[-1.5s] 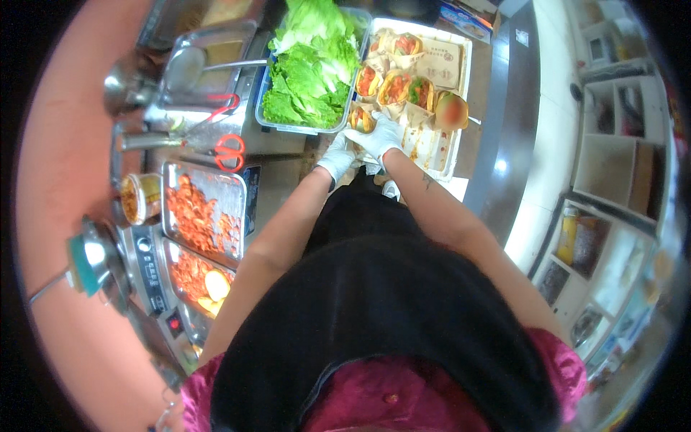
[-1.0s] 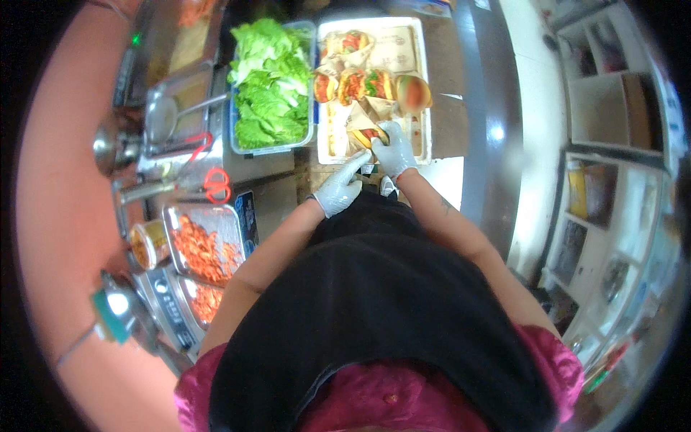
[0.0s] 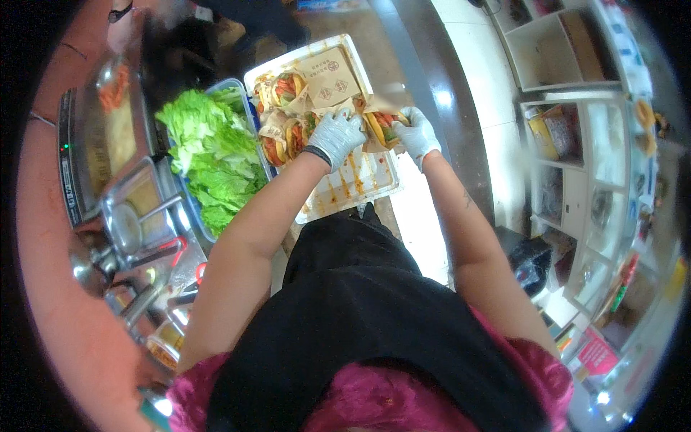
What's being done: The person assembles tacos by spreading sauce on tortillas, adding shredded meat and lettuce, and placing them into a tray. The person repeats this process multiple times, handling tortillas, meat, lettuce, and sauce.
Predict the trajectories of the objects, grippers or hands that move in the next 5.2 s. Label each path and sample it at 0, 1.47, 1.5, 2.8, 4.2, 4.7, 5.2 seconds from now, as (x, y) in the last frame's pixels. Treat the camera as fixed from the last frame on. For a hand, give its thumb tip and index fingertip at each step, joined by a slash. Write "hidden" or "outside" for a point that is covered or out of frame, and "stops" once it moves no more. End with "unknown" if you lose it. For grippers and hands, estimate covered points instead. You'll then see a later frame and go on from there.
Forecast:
paper-wrapped filled taco: (384, 126) (375, 102) (375, 102) hidden hidden hidden hidden
round yellow flatbread bun: hidden (273, 388) (275, 385) (268, 397) (250, 384) (276, 395) (278, 396)
paper-wrapped filled taco: (350, 117) (354, 103) (354, 103) hidden hidden hidden hidden
left hand: (349, 140)/(355, 138) (277, 358)/(266, 363) (273, 363)/(263, 369) (276, 394)/(264, 390) (248, 399)/(236, 380) (276, 409)/(262, 390) (278, 410)/(264, 393)
right hand: (393, 124)/(395, 117) (382, 93)/(385, 85) (384, 91)/(388, 82) (277, 397)/(264, 401) (181, 366)/(174, 365) (167, 348)/(164, 343) (167, 345)/(169, 344)

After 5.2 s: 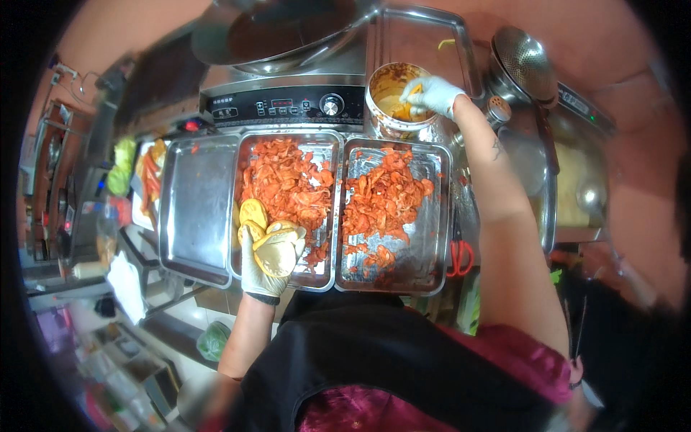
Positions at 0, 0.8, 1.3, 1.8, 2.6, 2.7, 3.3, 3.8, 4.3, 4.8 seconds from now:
round yellow flatbread bun: (276, 252) (275, 222) (295, 199) (279, 207) (287, 208) (289, 210) (276, 208) (282, 210) (280, 226) (298, 225)
yellow sauce brush: (411, 99) (425, 100) (297, 248) (291, 250) (296, 231) (287, 247) (295, 259) (325, 199) hidden hidden
left hand: (240, 226)/(280, 221) (237, 200)/(287, 193) (258, 176)/(306, 170) (250, 182)/(292, 178) (259, 190)/(290, 182) (258, 190)/(292, 183) (248, 188)/(283, 180) (254, 195)/(283, 185) (253, 204)/(289, 200) (284, 201)/(312, 205)
right hand: (408, 97)/(403, 98) (459, 101)/(445, 94) (314, 262)/(296, 252) (304, 258)/(291, 244) (306, 249)/(294, 236) (302, 257)/(288, 248) (310, 269)/(299, 256) (346, 215)/(337, 201) (442, 128)/(438, 119) (467, 281)/(466, 274)

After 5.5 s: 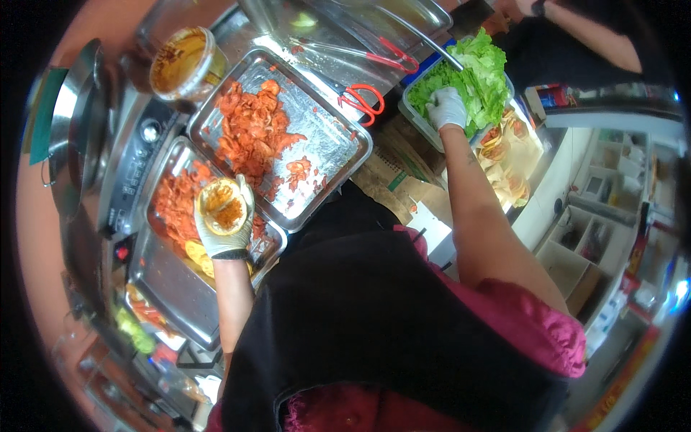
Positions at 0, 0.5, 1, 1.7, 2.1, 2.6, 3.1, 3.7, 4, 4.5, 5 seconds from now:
round yellow flatbread bun: (223, 206) (242, 179) (234, 199) (223, 231) (225, 243) (224, 248) (226, 238) (224, 223) (224, 216) (224, 219) (222, 225)
green lettuce leaf: (434, 97) (324, 113) (237, 223) (229, 236) (232, 247) (231, 251) (231, 242) (243, 234) (241, 232) (241, 237) (241, 241)
handful of shredded meat: hidden hidden hidden hidden hidden (283, 189) (267, 148) (209, 241) (221, 213) (217, 223) (214, 233)
left hand: (196, 198)/(219, 181) (205, 179)/(235, 153) (201, 198)/(228, 172) (191, 234)/(217, 202) (194, 247)/(218, 215) (191, 253)/(215, 218) (193, 247)/(215, 212) (195, 225)/(206, 195) (197, 221)/(201, 193) (196, 224)/(203, 197) (198, 226)/(200, 207)
right hand: (429, 103)/(438, 95) (326, 113)/(323, 97) (256, 223)/(241, 217) (282, 178)/(266, 164) (285, 191)/(274, 186) (290, 201)/(268, 182) (264, 144)/(256, 136) (211, 247)/(198, 240) (218, 221)/(199, 217) (232, 229)/(220, 213) (228, 231)/(215, 227)

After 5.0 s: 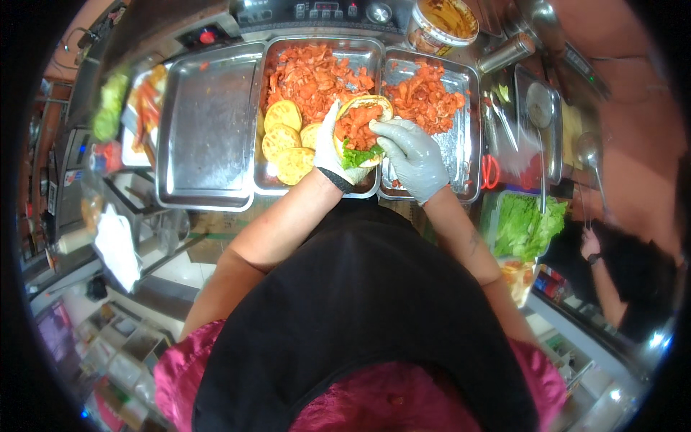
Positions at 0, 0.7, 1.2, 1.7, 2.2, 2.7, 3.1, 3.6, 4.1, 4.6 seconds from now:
round yellow flatbread bun: (362, 130) (367, 141) (393, 179) (461, 246) (493, 298) (491, 334) (487, 339) (486, 344) (475, 309) (469, 299)
green lettuce leaf: (358, 157) (351, 153) (379, 183) (452, 242) (493, 296) (491, 341) (486, 346) (486, 353) (480, 317) (475, 302)
handful of shredded meat: (357, 126) (367, 143) (421, 197) (461, 241) (493, 299) (486, 345) (483, 349) (483, 353) hidden hidden
brown paper wrapper: hidden hidden hidden (514, 294) (514, 294) (514, 294) (509, 291) (496, 299) (462, 279) (467, 287)
left hand: (339, 105)/(369, 100) (345, 107)/(374, 108) (405, 133)/(421, 158) (469, 207)/(473, 227) (514, 273)/(502, 291) (515, 299)/(517, 294) (506, 293)/(506, 291) (497, 300)/(497, 298) (458, 277)/(459, 276) (465, 282)/(468, 280)
right hand: (382, 141)/(380, 126) (366, 125)/(364, 106) (388, 175)/(394, 160) (464, 256)/(479, 242) (482, 311)/(512, 292) (491, 337)/(496, 332) (489, 342)/(489, 338) (487, 347)/(491, 342) (478, 317)/(479, 306) (472, 302)/(474, 294)

